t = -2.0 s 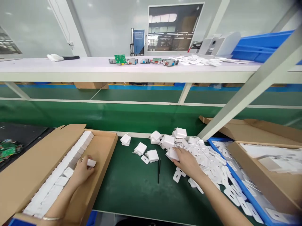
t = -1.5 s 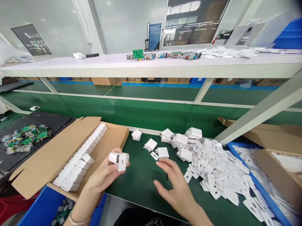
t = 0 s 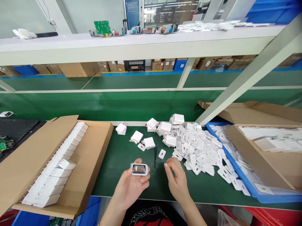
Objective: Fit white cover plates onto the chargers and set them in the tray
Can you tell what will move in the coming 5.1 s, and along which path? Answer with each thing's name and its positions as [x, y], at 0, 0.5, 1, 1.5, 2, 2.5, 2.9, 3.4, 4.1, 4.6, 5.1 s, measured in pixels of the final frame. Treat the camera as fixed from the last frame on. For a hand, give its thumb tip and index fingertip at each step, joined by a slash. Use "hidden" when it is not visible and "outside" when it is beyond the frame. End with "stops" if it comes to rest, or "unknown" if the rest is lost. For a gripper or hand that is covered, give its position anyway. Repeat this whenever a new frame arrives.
white charger: [140, 169] [152, 170] [153, 175] [149, 170] [146, 164] [152, 167] [157, 170] [158, 165] [157, 167] stops
white slotted cover plate: hidden [175, 158] [175, 158] [175, 158] [174, 185] [177, 195] [182, 185] [164, 167] [161, 170] stops
left hand: [134, 167]/[141, 162] [144, 167]/[149, 162] [149, 174]/[155, 170] [146, 168]/[152, 166] [139, 159]/[147, 161] [145, 162]/[153, 163] [149, 165]/[157, 167] [154, 167]/[158, 162] [151, 166]/[159, 164] [153, 169]/[160, 168] [146, 164]/[159, 160]
right hand: [167, 164]/[167, 173] [154, 173]/[151, 166] [153, 174]/[150, 167] [157, 172]/[155, 163] [171, 198]/[171, 184] [172, 200]/[169, 189] [182, 188]/[176, 183] [166, 166]/[166, 169] [160, 167]/[156, 164] [159, 169]/[156, 166] [158, 168]/[155, 163]

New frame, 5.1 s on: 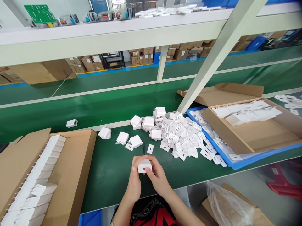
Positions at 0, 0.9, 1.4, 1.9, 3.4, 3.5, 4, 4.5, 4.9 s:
white charger: [145, 165] [145, 169] [144, 170] [144, 168] [39, 185] [42, 186] [47, 183] [49, 185] [51, 183]
white charger: [72, 124] [72, 124] [72, 124] [72, 124] [113, 109] [107, 119] [133, 188] [137, 191] [132, 185]
white slotted cover plate: [145, 169] [145, 174] [145, 178] [143, 177] hidden hidden hidden hidden hidden
left hand: [134, 165]/[146, 157] [133, 170]/[148, 162] [140, 175]/[149, 169] [133, 163]/[139, 153] [37, 184]/[42, 175] [43, 185]/[46, 175] [45, 182]/[52, 176] [47, 184]/[53, 177] [51, 182]/[58, 175]
right hand: [145, 166]/[143, 161] [149, 168]/[144, 164] [150, 173]/[144, 165] [149, 174]/[145, 159] [123, 113]/[121, 108] [119, 122]/[116, 115] [143, 180]/[129, 170] [142, 188]/[133, 179] [136, 186]/[128, 177]

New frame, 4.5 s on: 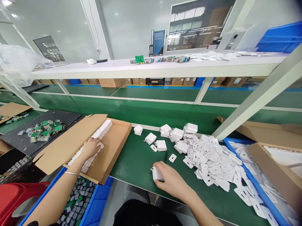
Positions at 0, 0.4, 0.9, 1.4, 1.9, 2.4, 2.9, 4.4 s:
white charger: [157, 174] [153, 168] [148, 165] [149, 165] [149, 165] [149, 164] [150, 162] [154, 161]
white slotted cover plate: [173, 158] [173, 158] [173, 158] [173, 158] [173, 158] [173, 158] [173, 158] [180, 166]
left hand: [99, 145]/[102, 143] [101, 145]/[104, 144] [103, 145]/[104, 144] [103, 144]/[104, 144] [102, 144]/[103, 145] [101, 144]/[102, 144] [140, 160]/[142, 154] [156, 159]/[153, 160]
right hand: [159, 180]/[153, 170] [154, 176]/[150, 167] [149, 172]/[144, 160] [148, 172]/[144, 159] [149, 173]/[145, 158] [153, 172]/[147, 157] [172, 164]/[170, 156] [179, 167]/[178, 165]

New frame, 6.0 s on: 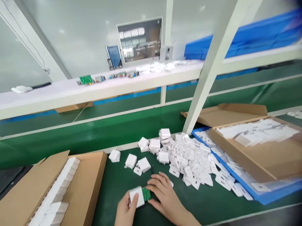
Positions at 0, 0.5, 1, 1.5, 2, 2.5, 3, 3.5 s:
white charger: [136, 197] hidden hidden hidden [134, 197] [113, 176] stops
white slotted cover plate: [171, 184] [171, 184] [171, 184] [171, 184] [168, 180] stops
green circuit board: [146, 194] [159, 58] [136, 70] stops
right hand: [151, 195]/[147, 189] [157, 65]/[164, 59] [151, 70]/[151, 70] [154, 113]/[160, 125] [169, 181]/[167, 177] [169, 180]/[166, 174] [238, 186]/[241, 179] [228, 192]/[222, 189]

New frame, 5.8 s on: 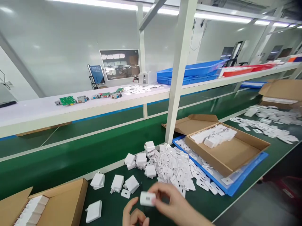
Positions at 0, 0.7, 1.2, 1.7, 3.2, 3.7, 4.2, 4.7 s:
white charger: [148, 199] hidden hidden [135, 196] outside outside [145, 222] outside
white slotted cover plate: [157, 195] [157, 195] [156, 195] [159, 201] outside outside outside outside
right hand: [151, 196]/[149, 195] [150, 113]/[154, 117] [159, 198]/[156, 191] [162, 203]/[156, 198] outside/[143, 208] [142, 225]/[140, 218] [147, 215]/[143, 219] [149, 225]/[145, 224]

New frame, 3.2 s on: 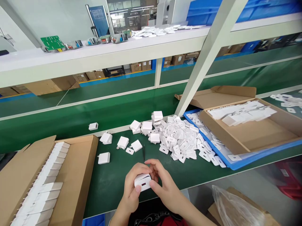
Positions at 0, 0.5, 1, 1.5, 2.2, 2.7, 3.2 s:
white charger: [142, 181] [140, 176] [145, 173] [146, 176] [146, 176] [144, 176] [143, 178]
white slotted cover plate: [144, 184] [141, 180] [145, 176] [146, 180] [147, 178] [145, 179] [144, 181]
left hand: [140, 186]/[149, 174] [135, 178]/[144, 169] [140, 171]/[146, 166] [140, 178]/[147, 171] [141, 177]/[146, 171] [139, 178]/[145, 171] [140, 177]/[147, 173]
right hand: [147, 180]/[144, 165] [142, 176]/[140, 170] [147, 169]/[143, 170] [148, 175]/[144, 172] [144, 174]/[143, 172] [148, 171]/[143, 172] [146, 171]/[144, 170]

